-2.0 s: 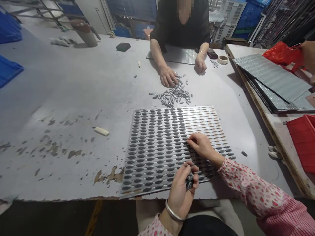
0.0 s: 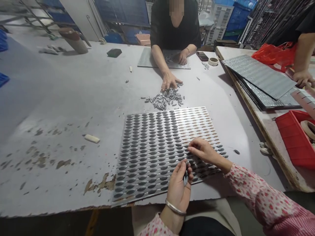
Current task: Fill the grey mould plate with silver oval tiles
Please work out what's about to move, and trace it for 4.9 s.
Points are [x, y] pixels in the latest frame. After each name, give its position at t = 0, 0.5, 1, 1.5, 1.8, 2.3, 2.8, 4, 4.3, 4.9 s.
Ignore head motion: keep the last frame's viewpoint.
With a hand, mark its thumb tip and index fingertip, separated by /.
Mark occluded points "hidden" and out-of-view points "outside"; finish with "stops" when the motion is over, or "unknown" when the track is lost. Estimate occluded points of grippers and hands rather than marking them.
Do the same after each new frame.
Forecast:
handful of silver oval tiles: [186, 176] [188, 177] [191, 178] [191, 172] [192, 177] [191, 176] [194, 176] [198, 176] [196, 175] [200, 172]
left hand: [185, 163]/[185, 161] [187, 164]/[190, 162] [191, 166]/[192, 164] [191, 161]/[193, 157] [192, 164]/[194, 162] [190, 162]/[191, 160] [195, 164]/[197, 160] [197, 163]/[199, 162] [197, 162]/[198, 159] [201, 161]/[200, 156]
right hand: [188, 148]/[191, 149] [200, 139]/[199, 139] [195, 147]/[196, 147] [199, 146]/[198, 146] [195, 142]/[195, 144] [193, 143]/[195, 145] [205, 143]/[202, 144] [203, 142]/[201, 142] [202, 141]/[202, 143] [213, 144]/[211, 145]

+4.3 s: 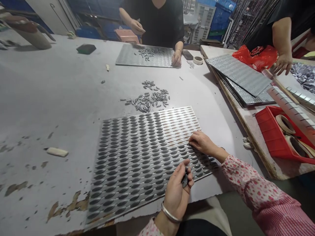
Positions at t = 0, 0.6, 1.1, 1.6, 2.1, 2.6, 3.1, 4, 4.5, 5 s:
handful of silver oval tiles: [185, 178] [189, 175] [189, 180] [191, 178] [189, 179] [189, 178] [195, 174] [194, 176] [194, 173] [193, 170]
left hand: [186, 165]/[187, 162] [189, 164]/[189, 158] [191, 166]/[191, 162] [193, 164]/[190, 163] [190, 165]/[192, 163] [190, 164]/[191, 164] [195, 165]/[197, 161] [196, 160]/[195, 162] [193, 163]/[197, 165] [194, 161]/[191, 159]
right hand: [191, 142]/[191, 144] [201, 145]/[199, 146] [196, 141]/[197, 141] [197, 141]/[198, 142] [202, 142]/[200, 142] [199, 142]/[199, 144] [207, 145]/[205, 147] [200, 165]/[198, 162] [203, 138]/[201, 139] [196, 156]/[195, 153]

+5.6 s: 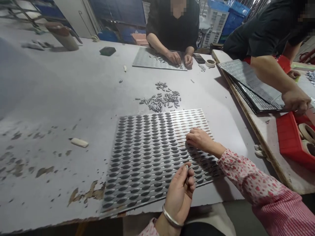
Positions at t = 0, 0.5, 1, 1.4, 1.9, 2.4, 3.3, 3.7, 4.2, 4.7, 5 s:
handful of silver oval tiles: [188, 176] [187, 176] [185, 175] [187, 171] [191, 170] [186, 164] hidden hidden hidden hidden hidden
left hand: [186, 168]/[189, 164] [186, 169]/[186, 166] [184, 167]/[183, 164] [186, 161]/[187, 161] [189, 169]/[189, 164] [185, 162]/[181, 161] [180, 146]/[179, 147] [181, 146]/[180, 146] [182, 147]/[181, 149] [189, 147]/[185, 149] [180, 139]/[177, 138]
right hand: [188, 140]/[189, 141] [187, 144]/[187, 144] [184, 144]/[184, 145] [192, 165]/[190, 161] [191, 144]/[190, 145] [189, 142]/[191, 143] [198, 141]/[194, 140] [194, 140]/[196, 142] [194, 141]/[199, 142] [195, 146]/[197, 145] [197, 142]/[198, 144]

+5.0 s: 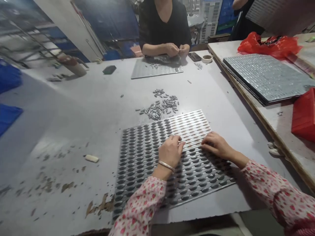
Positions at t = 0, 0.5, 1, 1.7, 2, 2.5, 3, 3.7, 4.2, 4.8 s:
handful of silver oval tiles: [154, 113] hidden hidden [193, 174] [200, 182] [199, 181] [204, 185] [205, 181] [204, 179] [207, 184]
silver oval tile: hidden hidden hidden hidden hidden hidden hidden [207, 160] [215, 140] [215, 141]
left hand: [184, 143]/[181, 142] [164, 114]/[153, 110] unknown
right hand: [201, 144]/[203, 146] [213, 138]/[213, 141] [213, 140]/[213, 143] [211, 155]/[210, 156] [209, 175]/[205, 167] [210, 159]/[210, 161] [211, 142]/[210, 143] [211, 160]/[209, 158] [217, 139]/[216, 140] [216, 139]/[217, 142]

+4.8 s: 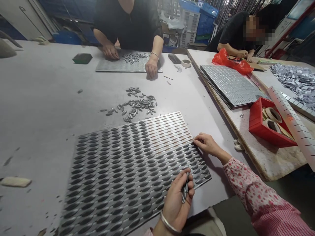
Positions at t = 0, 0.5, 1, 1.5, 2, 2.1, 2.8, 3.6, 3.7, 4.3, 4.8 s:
handful of silver oval tiles: [186, 187] [187, 191] [185, 189] [177, 187] [169, 194] [168, 193] [168, 181] [171, 185] [173, 181] [174, 182] [177, 182]
silver oval tile: hidden hidden hidden hidden hidden hidden hidden [171, 164] [172, 162] [181, 145] hidden
left hand: [185, 175]/[188, 170] [188, 177]/[189, 173] [185, 176]/[185, 172] [175, 168]/[173, 166] [169, 174]/[168, 172] [167, 174]/[168, 173] [166, 168]/[169, 164] [169, 166]/[170, 168] [169, 164]/[172, 164] [175, 171]/[176, 164] [177, 163]/[177, 164]
right hand: [195, 141]/[195, 143] [194, 141]/[198, 143] [187, 148]/[189, 148] [177, 167]/[178, 165] [167, 149]/[165, 150] [167, 150]/[167, 150] [171, 152]/[173, 153] [171, 160]/[172, 158] [174, 162]/[175, 160] [181, 143]/[183, 144] [180, 161]/[179, 158]

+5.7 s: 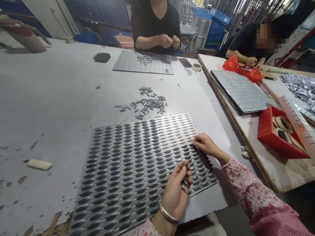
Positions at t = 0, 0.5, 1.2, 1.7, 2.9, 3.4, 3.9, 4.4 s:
handful of silver oval tiles: [185, 182] [187, 179] [185, 173] [185, 176] [183, 177] [178, 175] [175, 175] [174, 171]
silver oval tile: hidden [190, 159] [202, 140] [200, 138] hidden hidden hidden hidden
left hand: [186, 167]/[187, 163] [187, 162]/[188, 162] [186, 171]/[187, 163] [185, 168]/[186, 165] [184, 165]/[184, 163] [177, 170]/[178, 164] [174, 171]/[173, 166] [173, 168]/[172, 164]
right hand: [193, 142]/[195, 144] [193, 160]/[191, 156] [205, 137]/[202, 136] [202, 137]/[201, 136] [198, 142]/[199, 141] [177, 147]/[176, 147] [170, 145]/[171, 146] [170, 147]/[169, 147]

